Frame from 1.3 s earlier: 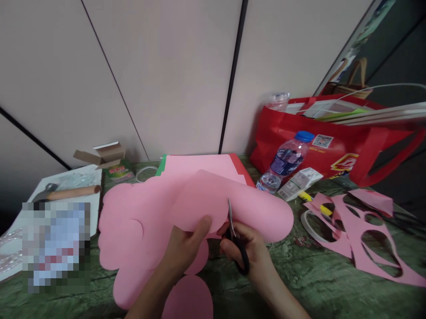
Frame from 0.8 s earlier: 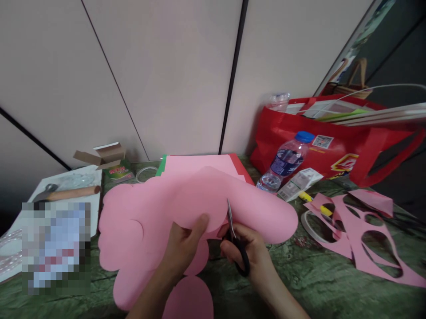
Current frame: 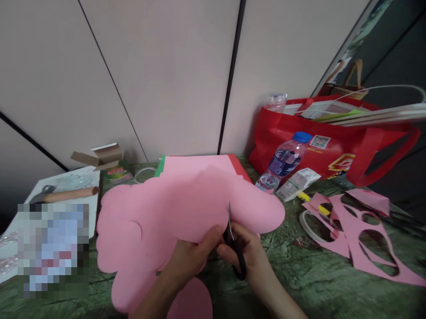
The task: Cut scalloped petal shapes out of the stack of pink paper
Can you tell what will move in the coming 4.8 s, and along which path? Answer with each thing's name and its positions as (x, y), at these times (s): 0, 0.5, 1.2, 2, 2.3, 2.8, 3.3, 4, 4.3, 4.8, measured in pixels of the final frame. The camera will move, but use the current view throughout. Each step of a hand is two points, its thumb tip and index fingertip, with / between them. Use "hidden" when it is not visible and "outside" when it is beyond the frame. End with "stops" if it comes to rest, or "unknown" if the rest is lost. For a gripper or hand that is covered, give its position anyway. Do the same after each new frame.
curled pink paper sheet: (225, 203) (230, 203) (229, 203) (232, 204) stops
left hand: (218, 227)/(222, 243) (215, 224)/(218, 233) (214, 223)/(217, 233) (212, 221)/(209, 238) (211, 220)/(208, 239) (209, 216)/(207, 239) (213, 223)/(216, 232) (214, 224)/(216, 230) (214, 223)/(215, 230) (211, 222)/(211, 230)

